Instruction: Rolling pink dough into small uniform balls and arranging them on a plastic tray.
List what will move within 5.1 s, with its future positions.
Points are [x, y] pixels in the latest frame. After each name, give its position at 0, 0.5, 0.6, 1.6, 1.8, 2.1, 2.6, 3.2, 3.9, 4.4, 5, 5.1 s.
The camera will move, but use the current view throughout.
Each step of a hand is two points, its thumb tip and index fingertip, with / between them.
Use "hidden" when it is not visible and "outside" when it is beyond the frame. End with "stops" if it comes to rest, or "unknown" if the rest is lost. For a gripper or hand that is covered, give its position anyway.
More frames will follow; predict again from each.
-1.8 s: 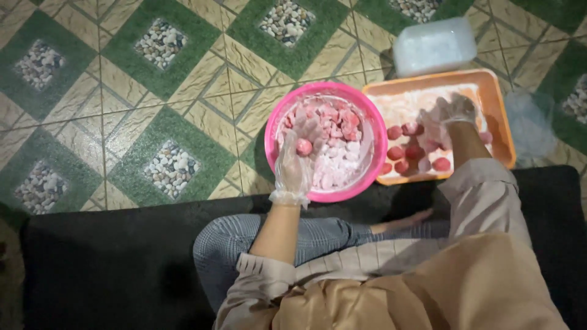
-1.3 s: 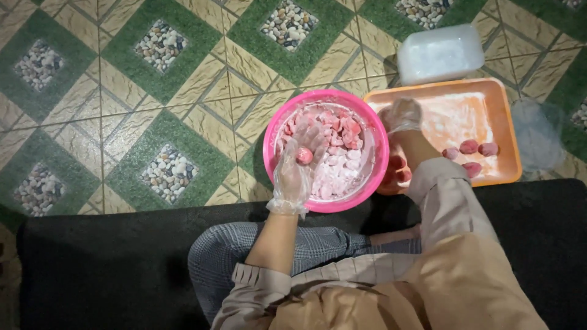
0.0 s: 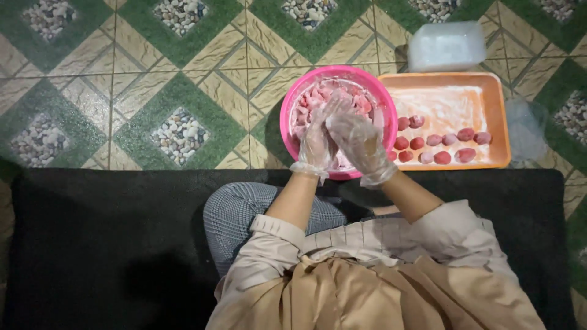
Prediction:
left hand: [324, 105]/[335, 98] [319, 107]/[323, 111] [315, 111]/[324, 109] [315, 109]/[325, 88] [313, 121]/[326, 94] [327, 106]/[329, 87] [305, 107]/[317, 87] [325, 109]/[320, 90] [319, 108]/[341, 96] [352, 103]/[355, 101] [363, 138]/[351, 99] [352, 131]/[343, 94]
right hand: [332, 131]/[330, 126] [333, 143]/[327, 128] [329, 144]/[322, 125] [313, 153]/[310, 135] [339, 135]/[336, 113] [306, 163]/[318, 120] [348, 137]/[325, 128] [331, 154]/[320, 111] [323, 132]/[327, 120] [333, 129]/[332, 116] [337, 131]/[331, 118] [341, 123]/[339, 107]

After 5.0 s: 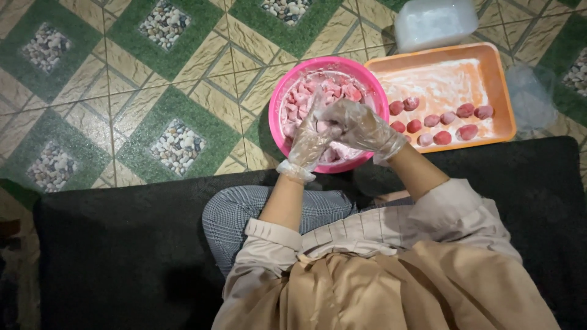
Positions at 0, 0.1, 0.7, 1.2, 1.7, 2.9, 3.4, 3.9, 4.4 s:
small pink dough ball: [323, 126] [329, 121] [375, 100] [403, 86] [430, 100] [414, 102] [421, 103] [428, 104] [428, 104]
left hand: [352, 131]/[336, 94] [340, 126]/[327, 89] [320, 116]/[318, 112] [316, 116]/[316, 109] [316, 110]/[316, 105] [306, 109]/[308, 103] [300, 108]/[310, 102] [293, 100]/[296, 101] [299, 110]/[305, 112]
right hand: [327, 127]/[319, 115] [331, 118]/[327, 103] [321, 124]/[326, 103] [393, 91]/[397, 78] [416, 107]/[422, 101] [413, 112]/[411, 101] [405, 93]/[407, 102] [349, 139]/[356, 134] [338, 133]/[347, 129]

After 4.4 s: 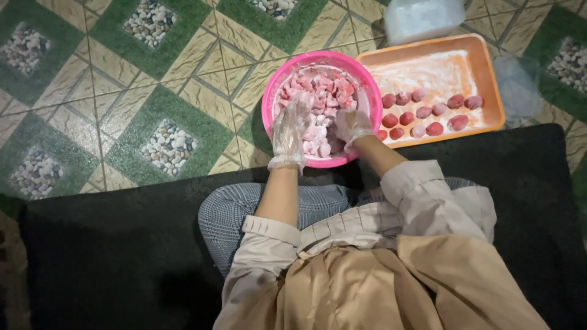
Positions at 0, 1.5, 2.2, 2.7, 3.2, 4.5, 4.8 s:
piece of pink dough: hidden [317, 112] [323, 112] [327, 110] [331, 109] [317, 109] [315, 109]
left hand: [291, 104]/[297, 106] [313, 114]/[308, 107] [323, 115]/[311, 102] [332, 119]/[318, 104] [330, 121]/[320, 102] [305, 113]/[309, 115] [307, 106]/[313, 110]
right hand: [331, 127]/[339, 123] [325, 102]/[325, 107] [317, 109]/[319, 106] [330, 99]/[330, 102] [338, 91]/[338, 99] [327, 103]/[324, 100] [329, 103]/[326, 102]

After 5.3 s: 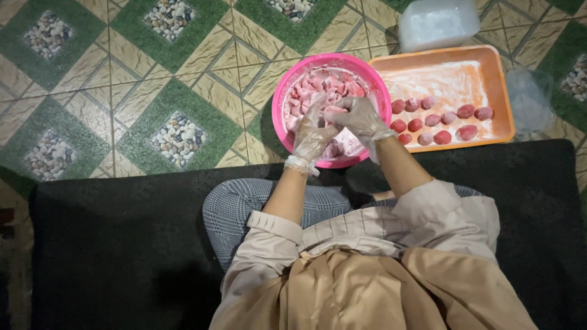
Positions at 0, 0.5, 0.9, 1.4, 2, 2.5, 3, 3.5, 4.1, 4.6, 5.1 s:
piece of pink dough: [334, 114] [343, 117] [341, 115] [333, 105] [308, 102] [304, 99] [308, 101] [317, 105] [321, 115] [308, 117] [312, 115]
left hand: [347, 125]/[331, 97] [343, 133]/[328, 89] [339, 120]/[337, 98] [323, 111]/[324, 111] [306, 104]/[301, 98] [286, 95]/[287, 90] [290, 95]/[290, 89] [320, 108]/[308, 87] [316, 119]/[316, 100] [302, 111]/[300, 111] [299, 105]/[307, 112]
right hand: [327, 115]/[329, 112] [338, 103]/[340, 106] [340, 100]/[342, 102] [329, 108]/[336, 108] [336, 115]/[333, 111] [333, 116]/[335, 114] [346, 96]/[346, 84] [328, 94]/[329, 86] [346, 87]/[346, 77] [340, 116]/[342, 113] [339, 131]/[343, 132]

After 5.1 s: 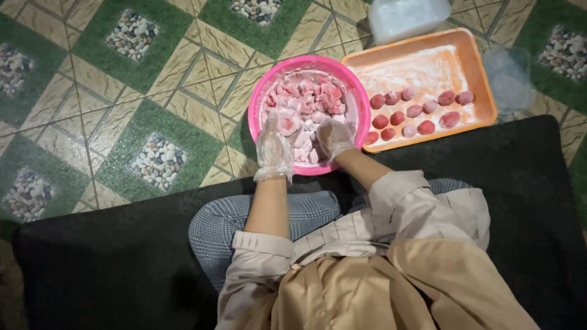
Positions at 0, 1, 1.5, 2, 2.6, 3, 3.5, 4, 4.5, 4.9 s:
piece of pink dough: [287, 123] [298, 128] [299, 124] [300, 121] [302, 122] [299, 123] [302, 124] [302, 123] [296, 122] [303, 125]
left hand: [273, 115]/[282, 121] [277, 114]/[296, 121] [279, 113]/[291, 118] [280, 124]/[299, 117] [299, 116]/[303, 123] [298, 116]/[303, 119] [300, 118]/[295, 117] [303, 132]/[306, 124] [299, 123]/[303, 124] [289, 122]/[287, 105]
right hand: [320, 131]/[325, 132] [310, 118]/[307, 110] [318, 133]/[311, 128] [302, 124]/[297, 113] [302, 113]/[303, 104] [300, 117]/[299, 109] [304, 116]/[308, 101] [304, 117]/[299, 112] [305, 118]/[298, 106] [294, 135]/[293, 117]

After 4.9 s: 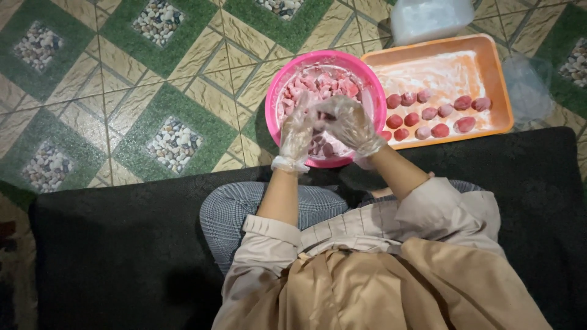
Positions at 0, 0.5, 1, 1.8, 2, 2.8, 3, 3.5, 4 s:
piece of pink dough: [320, 116] [320, 114] [314, 113] [311, 117] [309, 127] [311, 119] [306, 118] [293, 115] [281, 112]
left hand: [307, 112]/[307, 95] [311, 110]/[327, 111] [303, 120]/[308, 105] [312, 113]/[316, 100] [304, 102]/[316, 94] [316, 97]/[319, 89] [293, 104]/[300, 95] [273, 102]/[291, 92] [266, 104]/[283, 92]
right hand: [310, 126]/[311, 108] [319, 108]/[322, 98] [304, 121]/[308, 106] [305, 109]/[305, 105] [315, 125]/[308, 121] [307, 116]/[309, 112] [317, 111]/[305, 102] [414, 58]/[415, 55] [372, 78]/[382, 84]

